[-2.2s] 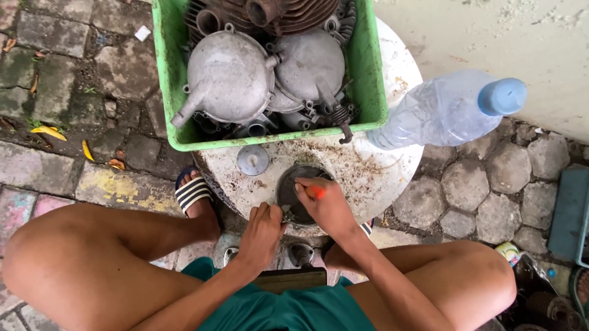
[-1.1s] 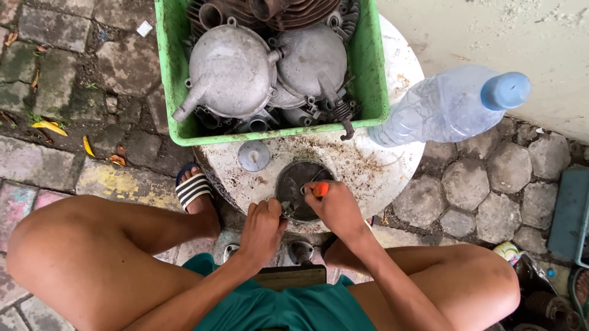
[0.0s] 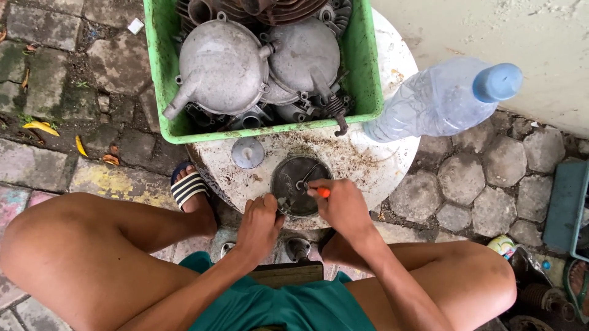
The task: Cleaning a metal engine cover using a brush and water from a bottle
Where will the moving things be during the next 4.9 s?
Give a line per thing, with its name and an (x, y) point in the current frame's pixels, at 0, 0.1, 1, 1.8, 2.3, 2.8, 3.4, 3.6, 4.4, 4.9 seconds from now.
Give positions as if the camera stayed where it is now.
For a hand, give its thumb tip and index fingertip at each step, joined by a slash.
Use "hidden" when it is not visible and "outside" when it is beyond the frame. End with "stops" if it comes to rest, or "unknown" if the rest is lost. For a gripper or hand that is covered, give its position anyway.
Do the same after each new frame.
paintbrush with orange-tipped wooden handle: (317, 192) (308, 200) (315, 202) (311, 211) (324, 191) (333, 188) (316, 186) (306, 195) (320, 185) (315, 185)
left hand: (282, 216)/(274, 209) (282, 216)/(274, 209) (282, 216)/(274, 208) (283, 216)/(273, 200) (291, 221)/(273, 200) (303, 215)/(269, 178) (297, 217)/(272, 175) (297, 217)/(271, 175) (301, 217)/(272, 177) (300, 217)/(274, 172)
right hand: (309, 200)/(305, 200) (303, 206)/(299, 207) (316, 206)/(300, 204) (307, 208)/(304, 211) (317, 196)/(312, 183) (316, 185)/(310, 175) (297, 186)/(291, 179) (290, 190)/(284, 182) (296, 180)/(292, 174) (297, 181)/(297, 177)

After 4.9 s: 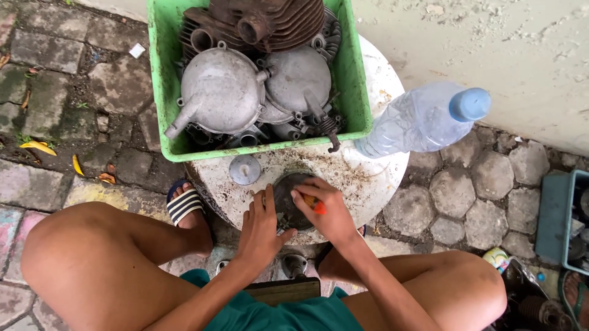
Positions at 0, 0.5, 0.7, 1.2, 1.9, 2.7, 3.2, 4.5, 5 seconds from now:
paintbrush with orange-tipped wooden handle: (309, 200) (306, 206) (305, 205) (302, 210) (311, 202) (344, 192) (346, 202) (291, 188) (245, 176)
left hand: (295, 233)/(270, 189) (296, 234)/(270, 189) (296, 235)/(270, 189) (296, 234)/(271, 190) (296, 233)/(270, 188) (302, 223)/(279, 184) (321, 217)/(318, 195) (285, 200)/(282, 181) (234, 180)/(244, 170)
right hand: (293, 197)/(292, 193) (290, 203)/(291, 197) (285, 202)/(286, 198) (287, 203)/(284, 198) (291, 201)/(286, 199) (327, 189)/(325, 184) (339, 207)/(336, 189) (278, 241)/(292, 196) (261, 188)/(249, 173)

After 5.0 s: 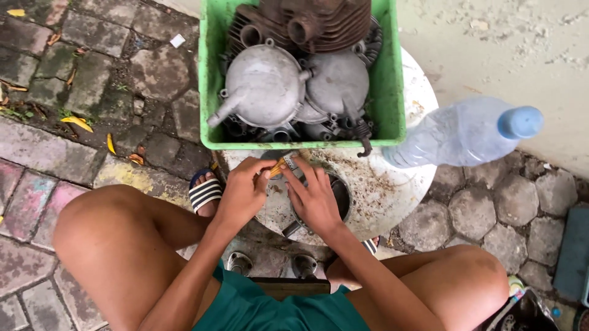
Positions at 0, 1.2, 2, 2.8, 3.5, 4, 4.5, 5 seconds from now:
clear plastic water bottle with blue cap: (458, 133) (457, 135) (457, 157) (428, 142) (415, 152) (462, 146) (435, 183) (471, 164)
left hand: (265, 172)/(275, 163) (475, 197)/(459, 96) (351, 194)/(365, 157) (336, 180)/(339, 155) (317, 172)/(325, 163) (320, 175)/(326, 167) (364, 220)/(369, 177) (493, 208)/(498, 130)
right hand: (289, 183)/(280, 167) (507, 162)/(486, 158) (468, 160)/(463, 153) (365, 176)/(389, 156) (367, 187)/(379, 176) (395, 177)/(425, 162) (470, 174)/(450, 167) (505, 169)/(463, 155)

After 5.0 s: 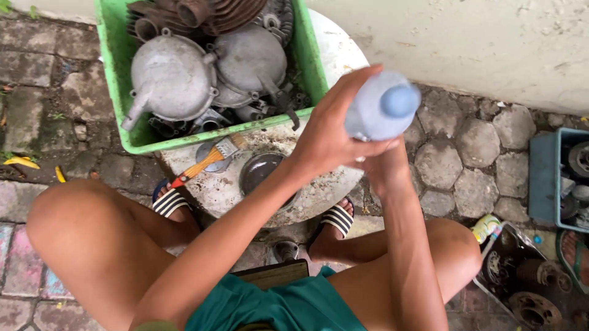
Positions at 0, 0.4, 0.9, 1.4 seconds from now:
clear plastic water bottle with blue cap: (378, 110) (397, 70) (383, 89) (369, 95)
left hand: (397, 146)/(377, 69) (424, 98)/(394, 19) (386, 139)/(363, 43) (222, 155)/(220, 155)
right hand: (406, 107)/(378, 105) (414, 104)/(399, 99) (415, 114)/(401, 114) (243, 184)/(240, 170)

